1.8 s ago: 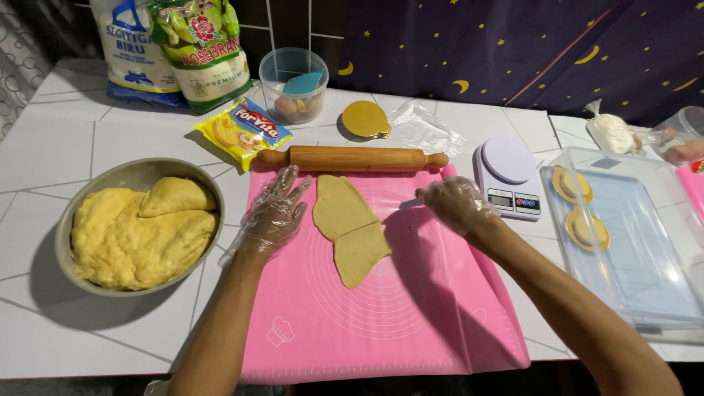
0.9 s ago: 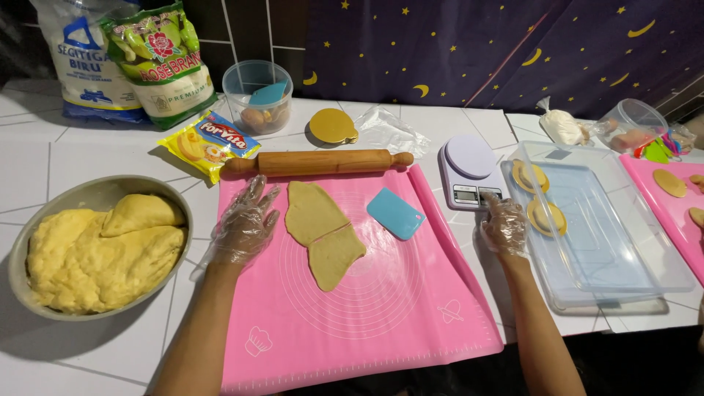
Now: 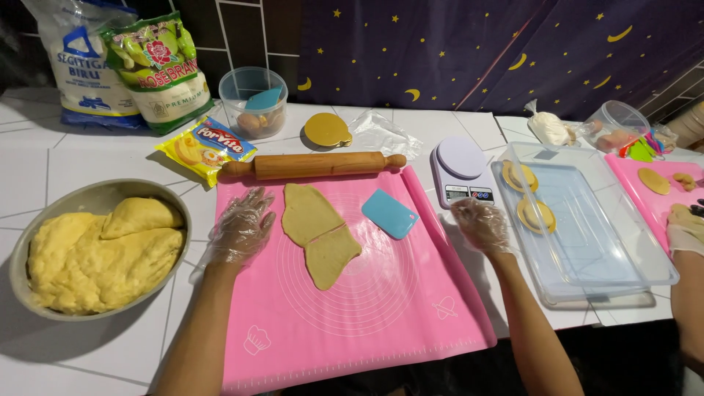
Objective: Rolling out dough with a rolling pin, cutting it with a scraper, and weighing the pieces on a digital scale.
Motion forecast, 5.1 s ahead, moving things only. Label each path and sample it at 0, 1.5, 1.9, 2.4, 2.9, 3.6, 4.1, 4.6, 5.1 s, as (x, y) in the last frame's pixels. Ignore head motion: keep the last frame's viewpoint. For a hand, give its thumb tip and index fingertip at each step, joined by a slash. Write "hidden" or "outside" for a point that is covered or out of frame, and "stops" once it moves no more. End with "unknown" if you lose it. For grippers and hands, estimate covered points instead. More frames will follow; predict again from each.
smaller piece of rolled dough: (331, 255) (355, 232) (451, 163) (464, 148) (471, 157) (465, 157) stops
right hand: (452, 209)/(451, 207) (363, 211)/(360, 204) (452, 152)/(455, 145) (483, 134)/(488, 134) (494, 152)/(502, 144) (531, 154)/(529, 153) (530, 181)/(529, 182) (488, 154)/(490, 150) (456, 158)/(490, 156)

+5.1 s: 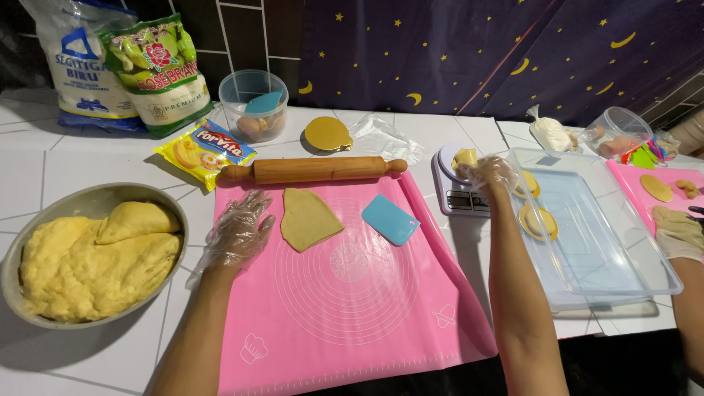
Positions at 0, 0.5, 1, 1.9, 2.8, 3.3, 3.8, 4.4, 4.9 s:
smaller piece of rolled dough: (465, 162) (398, 205) (370, 252) stops
right hand: (457, 164)/(491, 162) (399, 209)/(403, 195) (466, 200)/(463, 191) (487, 212)/(478, 198) (483, 218)/(476, 197) (483, 222)/(477, 200) (483, 219)/(477, 198) (492, 218)/(488, 199) (480, 213)/(476, 198)

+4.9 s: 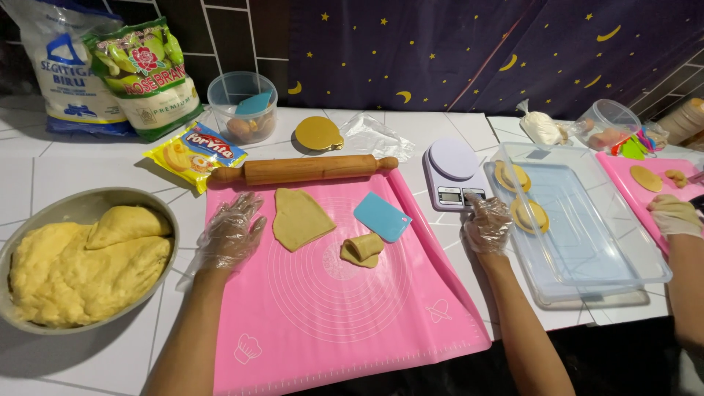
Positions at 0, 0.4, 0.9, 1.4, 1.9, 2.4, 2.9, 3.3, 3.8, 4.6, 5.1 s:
smaller piece of rolled dough: (362, 250) (362, 250) (362, 250) (361, 250) (402, 208) (462, 158) (461, 160) (461, 160) (461, 160) (435, 171) (363, 243)
right hand: (471, 209)/(467, 193) (472, 214)/(474, 193) (477, 202)/(475, 187) (374, 256)/(363, 230) (409, 216)/(411, 204) (466, 150)/(473, 148) (508, 168)/(505, 169) (497, 192)/(493, 196) (483, 182)/(487, 199) (433, 174)/(442, 166) (379, 234)/(380, 221)

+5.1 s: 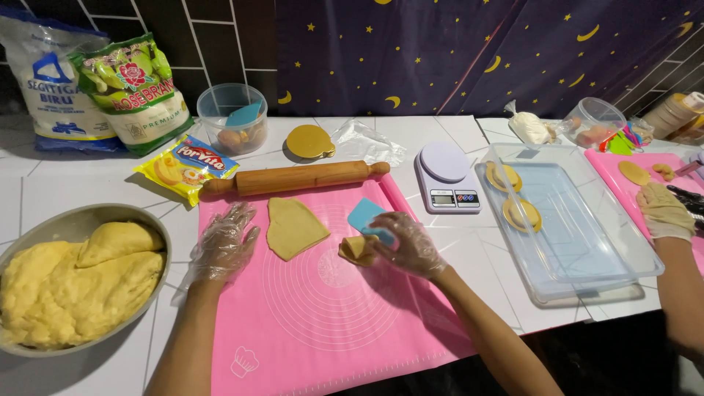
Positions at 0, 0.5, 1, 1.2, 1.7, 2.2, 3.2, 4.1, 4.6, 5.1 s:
smaller piece of rolled dough: (356, 250) (359, 248) (359, 248) (359, 248) (359, 248) (359, 248) (356, 248) (374, 239) (443, 159) (447, 162)
right hand: (371, 240)/(372, 227) (469, 200)/(466, 196) (466, 201)/(468, 194) (463, 209)/(461, 197) (459, 207)/(456, 199) (472, 204)/(470, 197) (370, 253)/(361, 230) (383, 242)/(385, 229) (449, 149)/(457, 150) (494, 167)/(495, 162)

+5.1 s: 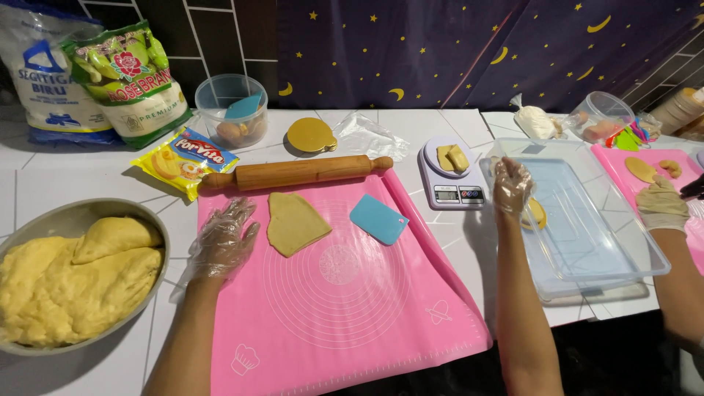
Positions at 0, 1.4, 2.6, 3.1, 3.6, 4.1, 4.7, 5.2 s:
blue plastic dough scraper: (380, 219) (380, 219) (380, 219) (380, 219) (380, 219) (368, 217) (330, 281) (324, 275)
smaller piece of rolled dough: (452, 158) (452, 158) (449, 156) (459, 150) (334, 269) (312, 291) stops
left hand: (254, 229)/(251, 206) (254, 228)/(252, 205) (252, 227)/(251, 204) (251, 229)/(249, 204) (245, 216)/(244, 200) stops
right hand: (501, 163)/(501, 158) (487, 179)/(487, 173) (458, 159)/(460, 150) (478, 142)/(470, 139) (358, 237)/(352, 228) (370, 237)/(384, 208) (340, 285)/(330, 257) (329, 281)/(320, 256)

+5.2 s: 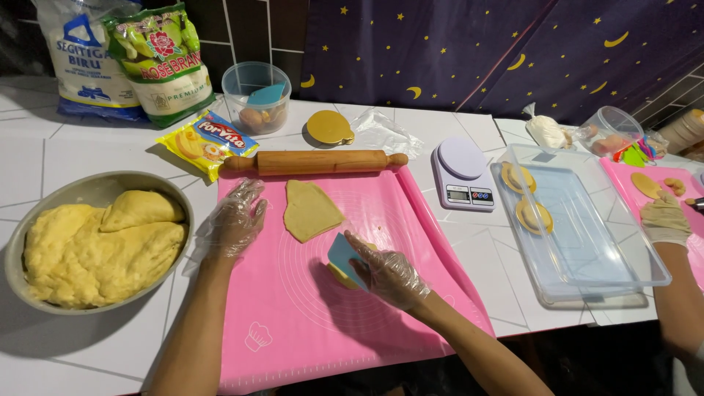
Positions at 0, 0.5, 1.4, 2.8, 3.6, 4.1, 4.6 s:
blue plastic dough scraper: (349, 260) (337, 258) (348, 268) (394, 222) stops
smaller piece of rolled dough: (348, 275) (348, 275) (348, 275) (355, 261) (410, 196) (466, 160) (468, 165)
right hand: (345, 269)/(339, 244) (369, 247)/(335, 248) (384, 276)/(354, 277) (357, 260)/(358, 241) (415, 195)/(415, 187) (474, 149)/(485, 146) (508, 185)/(502, 188)

